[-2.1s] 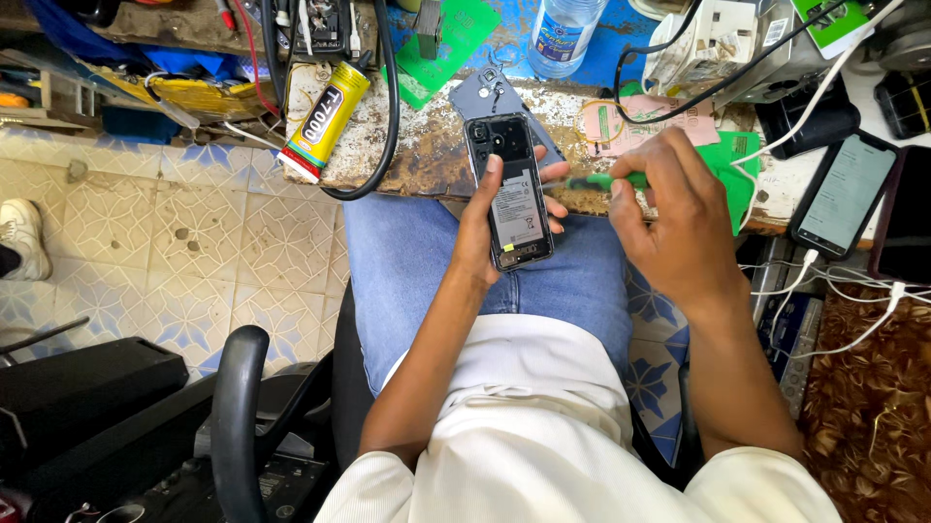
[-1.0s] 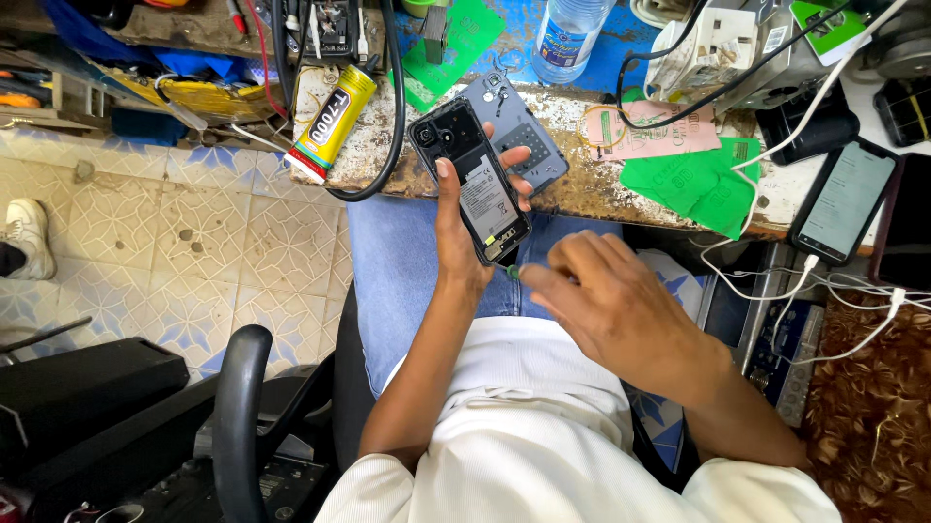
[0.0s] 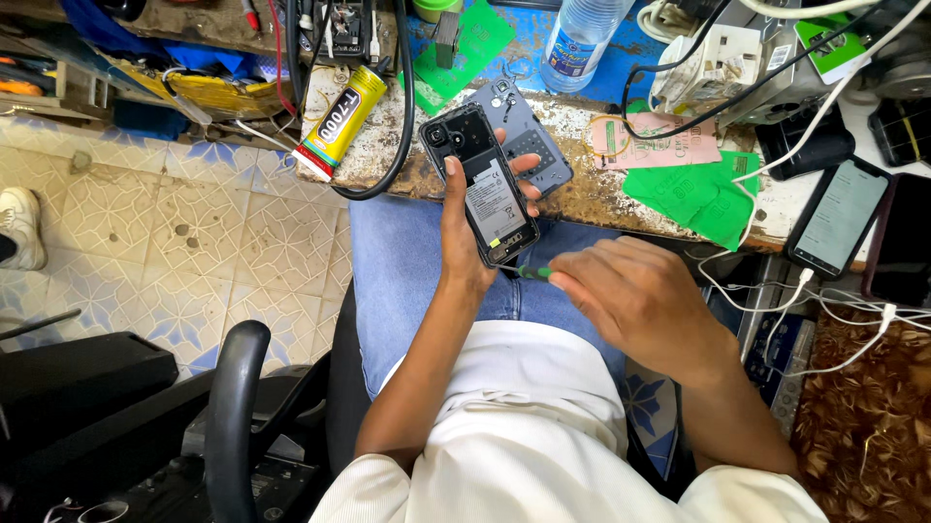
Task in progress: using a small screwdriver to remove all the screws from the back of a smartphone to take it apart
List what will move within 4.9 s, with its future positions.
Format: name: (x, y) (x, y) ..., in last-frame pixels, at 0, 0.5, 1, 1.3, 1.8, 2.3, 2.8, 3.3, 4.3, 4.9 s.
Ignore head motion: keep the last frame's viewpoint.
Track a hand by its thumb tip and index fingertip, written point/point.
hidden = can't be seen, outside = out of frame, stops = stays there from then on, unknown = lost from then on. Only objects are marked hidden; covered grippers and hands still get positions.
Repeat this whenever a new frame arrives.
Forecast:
opened black smartphone with exposed battery: (480, 183) (482, 184) (515, 200) (527, 203) (506, 188) (484, 184) (467, 179) (475, 181) stops
small green screwdriver: (544, 272) (555, 264) (614, 173) (605, 179) (594, 235) (576, 252) (548, 257) (550, 258) (566, 246) (580, 223)
left hand: (449, 163)/(502, 132) (453, 163)/(504, 134) (507, 171)/(548, 163) (526, 174)/(563, 170) (471, 160)/(540, 143) (432, 167)/(505, 131) (428, 170)/(483, 127) (435, 167)/(490, 127) (445, 160)/(498, 126) (443, 157)/(491, 124)
right hand: (554, 280)/(548, 267) (567, 272)/(555, 259) (629, 181)/(626, 167) (615, 188)/(610, 175) (619, 234)/(617, 228) (600, 248)/(594, 247) (560, 273)/(547, 262) (545, 284)/(551, 262) (577, 253)/(568, 235) (606, 234)/(599, 231)

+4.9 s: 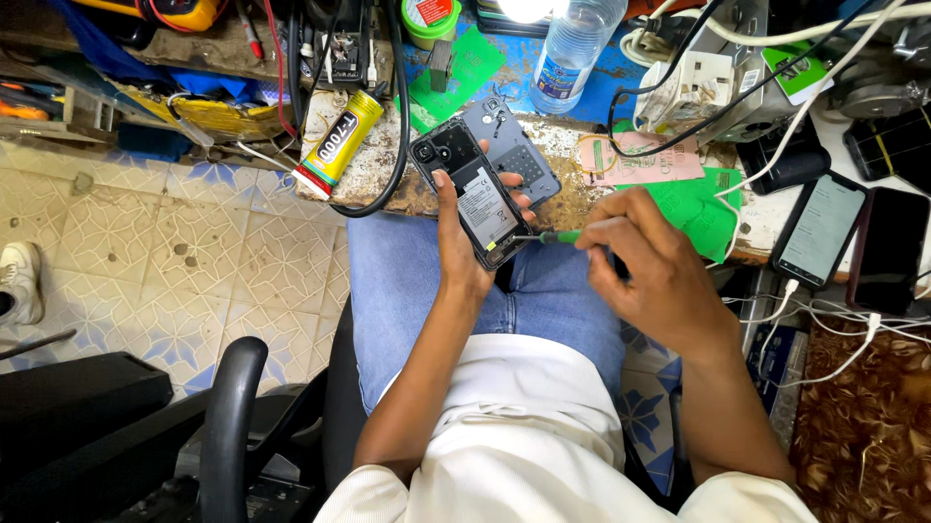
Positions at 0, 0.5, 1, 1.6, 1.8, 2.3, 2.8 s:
opened black smartphone with exposed battery: (470, 193) (524, 217) (516, 214) (496, 211) (496, 210) (489, 211) (488, 210)
small green screwdriver: (567, 238) (593, 184) (609, 174) (618, 162) stops
stack of black phone screens with yellow rubber band: (889, 148) (889, 148) (889, 148) (889, 148) (889, 148) (913, 138) outside
left hand: (436, 177)/(483, 146) (526, 194)/(556, 177) (517, 191)/(550, 177) (493, 188)/(530, 170) (493, 188)/(530, 167) (486, 188)/(523, 164) (485, 189)/(524, 165)
right hand: (592, 248)/(585, 245) (609, 193)/(600, 185) (622, 183)/(614, 174) (676, 199)/(665, 194) outside (905, 124)/outside outside

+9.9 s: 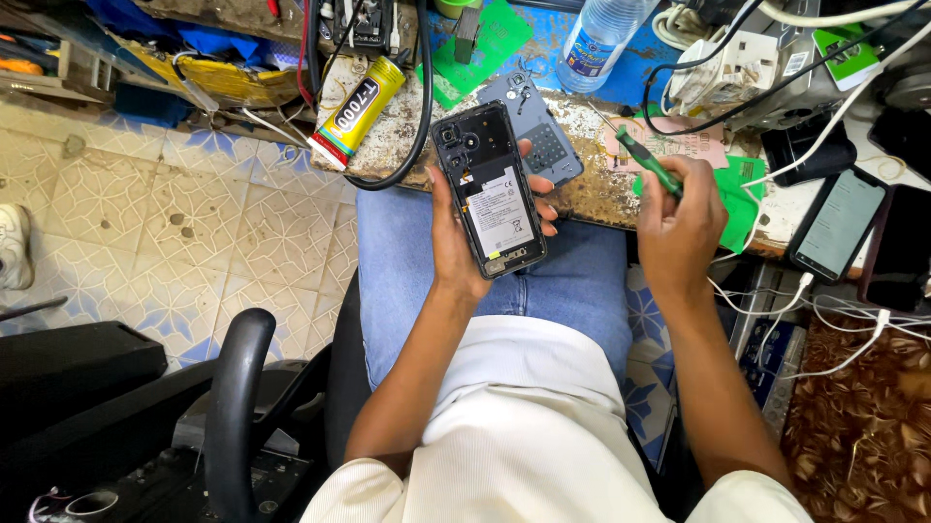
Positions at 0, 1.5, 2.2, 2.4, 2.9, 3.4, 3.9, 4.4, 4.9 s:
opened black smartphone with exposed battery: (489, 190) (474, 186) (482, 145) (502, 107) (487, 124) (488, 118) (486, 121) (483, 124) (483, 136)
small green screwdriver: (644, 157) (561, 270) (579, 228) (600, 183) (588, 192) (598, 186) (603, 182) (597, 185) (634, 159)
left hand: (427, 170)/(527, 144) (424, 181)/(504, 143) (426, 123)/(532, 120) (463, 91)/(549, 97) (439, 105)/(532, 102) (440, 109)/(522, 97) (437, 112)/(520, 99) (426, 114)/(525, 102) (431, 117)/(511, 100)
right hand: (650, 171)/(663, 165) (581, 282)/(568, 278) (583, 244)/(586, 217) (601, 185)/(589, 168) (586, 188)/(582, 177) (600, 173)/(598, 158) (588, 182)/(589, 164) (590, 183)/(588, 175) (636, 155)/(632, 148)

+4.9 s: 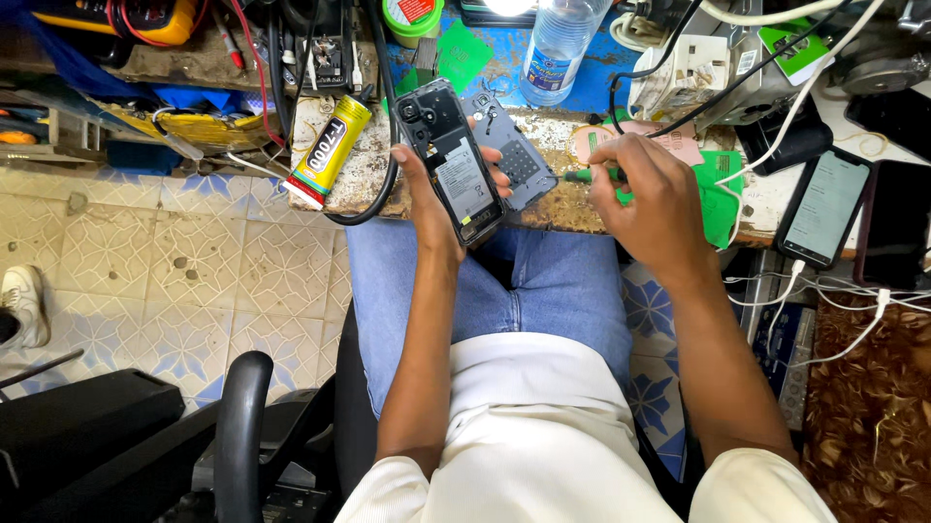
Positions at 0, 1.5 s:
opened black smartphone with exposed battery: (448, 163) (476, 173)
small green screwdriver: (591, 176) (581, 231)
left hand: (392, 152)/(473, 123) (454, 150)/(514, 131)
right hand: (598, 166)/(593, 161) (596, 221)/(585, 220)

